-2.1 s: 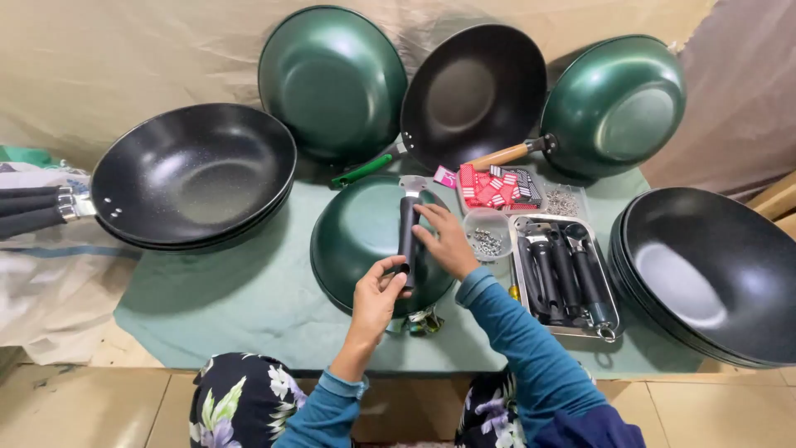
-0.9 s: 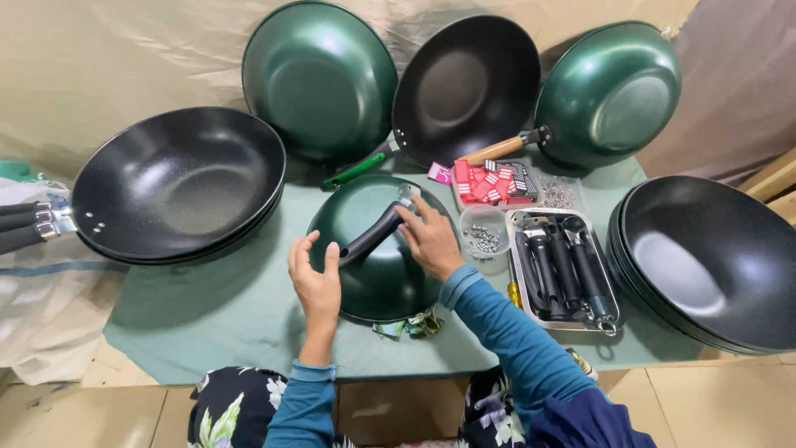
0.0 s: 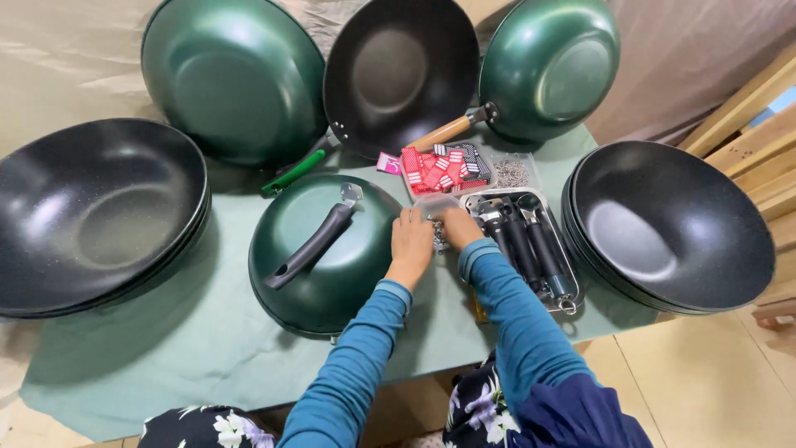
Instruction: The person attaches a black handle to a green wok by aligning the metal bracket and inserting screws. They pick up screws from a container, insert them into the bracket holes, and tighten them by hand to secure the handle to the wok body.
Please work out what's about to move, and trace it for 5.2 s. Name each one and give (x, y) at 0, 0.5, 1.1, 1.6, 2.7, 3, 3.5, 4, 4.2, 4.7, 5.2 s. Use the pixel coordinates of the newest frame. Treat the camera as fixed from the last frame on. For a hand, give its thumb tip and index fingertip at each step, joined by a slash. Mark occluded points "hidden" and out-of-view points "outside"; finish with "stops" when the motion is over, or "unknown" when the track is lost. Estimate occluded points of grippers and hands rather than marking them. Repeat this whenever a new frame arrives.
black handle with metal bracket: (316, 241) (316, 241) (316, 241) (316, 241) (322, 244) (328, 243) (337, 260) (348, 280) (358, 292) (378, 327) (395, 332)
small silver screws: hidden hidden hidden hidden (444, 191) (416, 211) (362, 273) hidden hidden hidden hidden
left hand: (424, 232)/(426, 232) (421, 224)/(419, 231) (417, 224)/(414, 225) (419, 224)/(415, 224) (347, 244)/(347, 233) (320, 271)/(307, 257) (351, 307)/(328, 281) (354, 340)/(329, 303) (357, 339)/(337, 308) (306, 335)/(319, 341) (296, 335)/(313, 335)
right hand: (442, 226)/(437, 223) (430, 227)/(430, 224) (439, 212)/(441, 211) (421, 217)/(424, 215) (441, 181)/(444, 184) (410, 198)/(407, 200) (354, 257)/(353, 269) (346, 286)/(357, 303) (345, 296)/(353, 310) (352, 333)/(368, 350) (364, 335)/(382, 354)

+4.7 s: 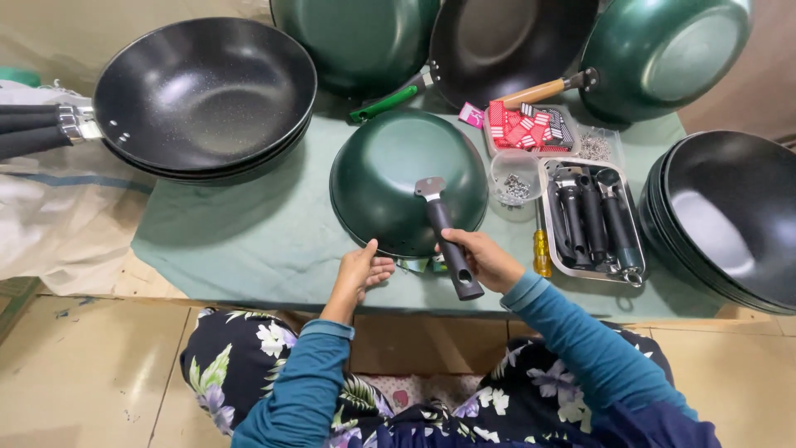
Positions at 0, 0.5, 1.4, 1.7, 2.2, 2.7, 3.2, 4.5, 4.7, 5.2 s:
green wok: (408, 183) (406, 181) (402, 165) (402, 161) (400, 162) (401, 164) (401, 163) (401, 153) (401, 156) (397, 159)
black handle with metal bracket: (448, 241) (471, 240) (464, 286) (457, 293) (446, 295) (445, 297) (443, 295) (440, 284) (441, 289) (430, 295)
left hand: (374, 241)/(380, 253) (366, 238)/(379, 243) (389, 218)/(411, 228) (389, 206)/(420, 219) (419, 213)/(427, 227) (419, 214)/(426, 229) (418, 212)/(427, 231) (417, 201)/(423, 219) (420, 206)/(425, 226) (411, 208)/(415, 231)
right hand: (434, 231)/(443, 251) (458, 223)/(469, 244) (460, 262)/(448, 287) (456, 266)/(443, 290) (446, 262)/(433, 289) (445, 266)/(433, 291) (443, 265)/(433, 290) (475, 233)/(463, 216) (464, 223)/(456, 215) (452, 215)/(445, 224)

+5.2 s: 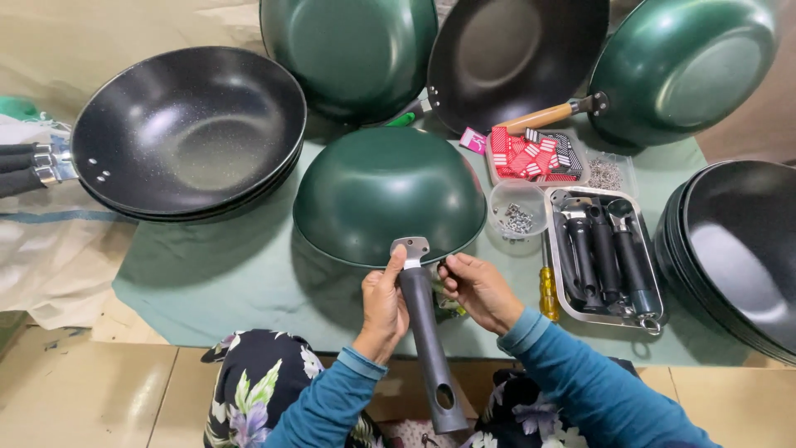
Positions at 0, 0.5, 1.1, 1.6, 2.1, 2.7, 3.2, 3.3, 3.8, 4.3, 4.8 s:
left hand: (403, 251)/(407, 275) (406, 252)/(406, 282) (404, 251)/(406, 282) (401, 252)/(405, 278) (401, 247)/(407, 283) (401, 245)/(406, 281) (404, 245)/(413, 276) (405, 245)/(414, 275) (402, 243)/(418, 257) (403, 246)/(416, 260) (397, 246)/(408, 265)
right hand: (448, 256)/(440, 266) (433, 262)/(433, 259) (426, 258)/(425, 237) (416, 258)/(417, 233) (420, 249)/(424, 242) (421, 249)/(421, 243) (421, 246)/(433, 248) (421, 246)/(432, 248) (423, 245)/(434, 251) (425, 245)/(421, 244) (418, 246)/(414, 242)

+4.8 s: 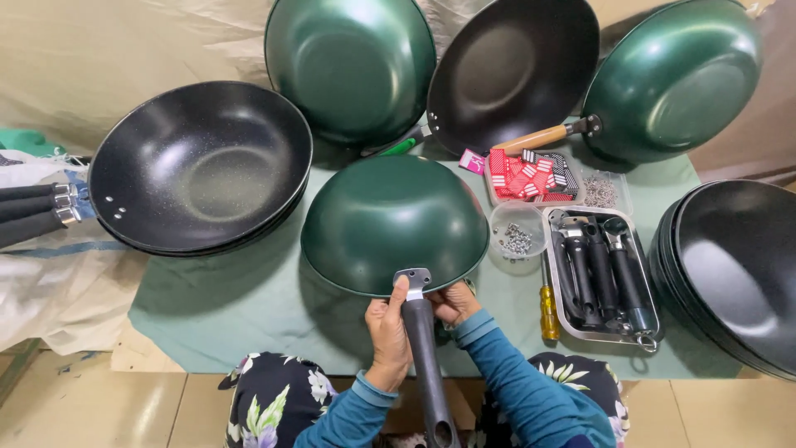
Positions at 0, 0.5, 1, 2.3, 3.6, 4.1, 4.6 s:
green wok: (394, 225) (394, 220) (389, 213) (389, 206) (391, 222) stops
black handle with metal bracket: (425, 363) (419, 361) (388, 345) (392, 335) (419, 362) stops
left hand: (401, 280)/(412, 298) (398, 278)/(403, 297) (378, 260)/(373, 297) (384, 250)/(375, 284) (399, 274)/(400, 280) stops
right hand: (420, 272)/(416, 266) (424, 268)/(425, 252) (433, 266)/(426, 262) (441, 209)/(441, 213) (494, 320)/(483, 310) (490, 334)/(479, 319) (416, 268)/(407, 251)

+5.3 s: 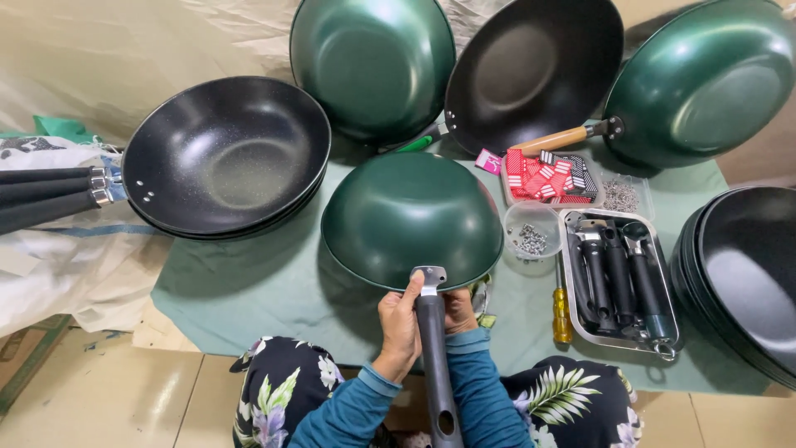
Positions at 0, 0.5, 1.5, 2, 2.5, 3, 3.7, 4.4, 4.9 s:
black handle with metal bracket: (437, 361) (438, 358) (437, 343) stops
left hand: (418, 280)/(422, 292) (421, 274)/(426, 288) (419, 271)/(424, 277) stops
right hand: (432, 286)/(426, 261) (439, 292)/(439, 264) (510, 280)/(495, 264) (435, 247)/(428, 238) (438, 260)/(426, 251) (435, 264)/(426, 257) (435, 262)/(430, 254) (423, 263)/(429, 262) (423, 260)/(430, 259)

